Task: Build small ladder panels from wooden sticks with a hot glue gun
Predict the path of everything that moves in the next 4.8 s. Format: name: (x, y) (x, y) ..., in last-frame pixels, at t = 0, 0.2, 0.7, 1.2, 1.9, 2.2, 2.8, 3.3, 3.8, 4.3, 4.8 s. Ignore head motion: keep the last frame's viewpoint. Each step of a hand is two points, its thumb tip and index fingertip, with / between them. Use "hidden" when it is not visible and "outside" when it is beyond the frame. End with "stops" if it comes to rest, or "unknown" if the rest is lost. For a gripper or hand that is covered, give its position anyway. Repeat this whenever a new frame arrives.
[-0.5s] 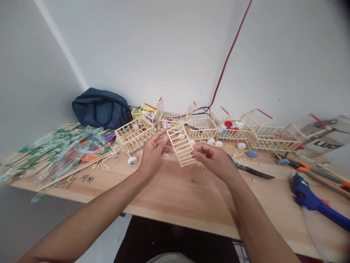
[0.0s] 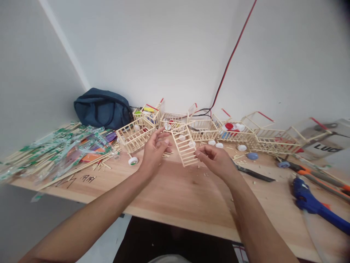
wooden stick ladder panel: (185, 145) (186, 145) (185, 146) (185, 152) (183, 145) (185, 148) (179, 153) (180, 158) (180, 165) (181, 169) (182, 169)
left hand: (170, 139)/(165, 129) (178, 145)/(176, 145) (183, 149)/(185, 155) (181, 154)/(176, 163) (169, 135)/(175, 135) (168, 135)/(171, 136) (174, 151)/(173, 142) (175, 154)/(176, 145) (176, 160)/(180, 152) (180, 164)/(182, 157) (180, 152)/(182, 151)
right hand: (196, 153)/(198, 157) (196, 151)/(198, 155) (198, 146)/(194, 155) (195, 149)/(193, 148) (197, 147)/(198, 153) (200, 142)/(195, 150) (206, 137)/(192, 150) (212, 138)/(200, 142) (211, 138)/(197, 145) (215, 136)/(200, 145) (213, 136)/(200, 143)

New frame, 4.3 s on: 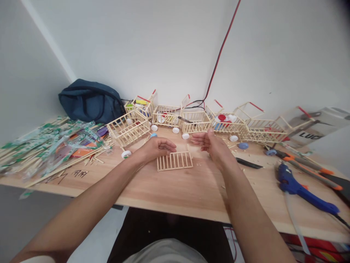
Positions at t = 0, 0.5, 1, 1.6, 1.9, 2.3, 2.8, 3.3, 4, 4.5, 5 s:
wooden stick ladder panel: (174, 161) (175, 161) (174, 160) (172, 158) (171, 158) (177, 158) (187, 162) (188, 158) (187, 155) (183, 154) (183, 154)
left hand: (173, 156)/(175, 149) (173, 144)/(175, 143) (186, 151)/(194, 146) (186, 134)/(182, 140) (172, 125)/(165, 137) (173, 127)/(169, 140) (178, 140)/(176, 144) (204, 152)/(208, 127) (199, 138)/(203, 141) (183, 134)/(190, 131) (167, 143)/(174, 143)
right hand: (207, 127)/(193, 136) (205, 127)/(193, 135) (183, 144)/(181, 134) (193, 136)/(195, 135) (204, 132)/(204, 139) (234, 121)/(229, 140) (227, 122)/(223, 136) (208, 129)/(206, 136) (240, 119)/(237, 130) (233, 122)/(230, 124) (212, 132)/(212, 130)

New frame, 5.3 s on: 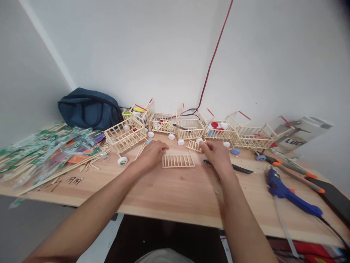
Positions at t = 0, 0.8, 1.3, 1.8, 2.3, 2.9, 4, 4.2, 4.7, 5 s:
wooden stick ladder panel: (178, 160) (178, 161) (177, 161) (170, 163) (165, 166) (165, 167) (164, 155) (166, 154) (171, 150) (181, 139)
left hand: (163, 151)/(169, 151) (164, 154)/(169, 152) (165, 154)/(170, 153) (175, 153)/(176, 153) (176, 154)/(176, 156) (176, 154)/(175, 158) (170, 139)/(167, 141) (170, 139)/(168, 140) (169, 135)/(172, 141) (175, 147)/(177, 147)
right hand: (201, 142)/(204, 153) (194, 157)/(196, 164) (194, 160)/(196, 166) (187, 156)/(188, 159) (182, 157)/(183, 158) (181, 157)/(183, 159) (176, 159)/(175, 159) (173, 158)/(175, 162) (177, 152)/(179, 159) (185, 145)/(186, 151)

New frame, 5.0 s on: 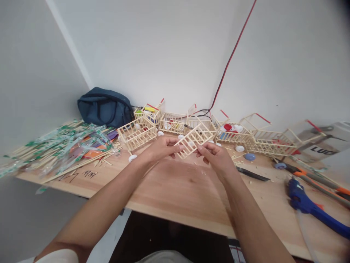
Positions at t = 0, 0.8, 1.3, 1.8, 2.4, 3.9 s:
wooden stick ladder panel: (193, 140) (104, 123) (86, 151) (99, 158) (96, 160) (96, 160)
long wooden stick: (146, 156) (146, 156) (146, 156) (146, 156) (146, 156) (184, 161)
long wooden stick: (148, 156) (148, 156) (148, 156) (148, 156) (148, 156) (186, 160)
left hand: (187, 147)/(188, 148) (104, 139)/(105, 133) (94, 161)/(89, 159) (93, 166)/(87, 158) unknown
right hand: (196, 146)/(197, 152) (192, 149)/(190, 153) (190, 152)/(189, 156) (190, 153)/(189, 158) (192, 154)/(189, 159) (184, 155)/(184, 162)

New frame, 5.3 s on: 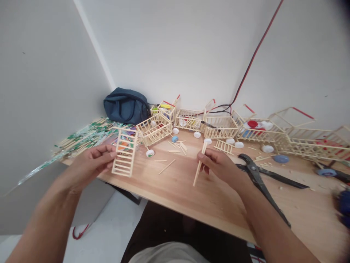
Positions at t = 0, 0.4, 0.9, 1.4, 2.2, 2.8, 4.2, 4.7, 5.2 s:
wooden stick ladder panel: hidden (185, 157) (190, 157) (190, 158) (191, 158) (189, 153) (195, 153) stops
long wooden stick: (199, 164) (201, 165) (203, 165) (203, 164) (202, 164) (205, 162) (206, 172) stops
long wooden stick: (201, 164) (203, 165) (204, 166) (204, 164) (203, 164) (206, 162) (207, 158) (207, 157) (206, 155)
right hand: (197, 155)/(200, 164) (198, 154)/(201, 165) (200, 152)/(203, 165) (201, 152)/(205, 165) (200, 153)/(202, 164) (202, 151)/(205, 161) (205, 147)/(208, 151) (205, 147)/(207, 152) (206, 150)/(206, 154)

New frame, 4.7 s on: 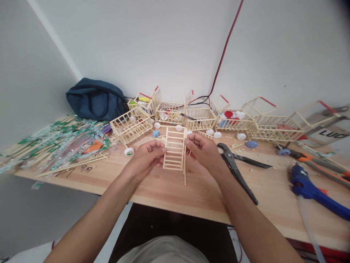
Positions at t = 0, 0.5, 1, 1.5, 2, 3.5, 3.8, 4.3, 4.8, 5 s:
wooden stick ladder panel: (174, 148) (173, 146) (173, 144) (175, 145) (190, 137) (198, 131) (198, 131) (207, 129) (178, 149) (171, 155)
long wooden stick: (185, 151) (183, 149) (183, 150) (184, 150) (199, 142) (207, 136) (206, 136) (193, 157) (148, 155) (143, 151)
left hand: (170, 150)/(165, 150) (169, 148)/(164, 148) (171, 147)/(166, 147) (172, 148)/(166, 147) (171, 146)/(171, 143) (199, 157)/(198, 161) (196, 158)/(195, 161) (175, 172)/(171, 176) (126, 169)/(123, 177) (123, 165)/(119, 174)
right hand: (184, 140)/(186, 145) (184, 144)/(184, 147) (183, 146)/(184, 150) (185, 145)/(186, 149) (201, 130)/(202, 136) (212, 125)/(212, 131) (212, 125)/(212, 132) (221, 122)/(218, 130) (184, 140)/(187, 147) (176, 145)/(180, 151)

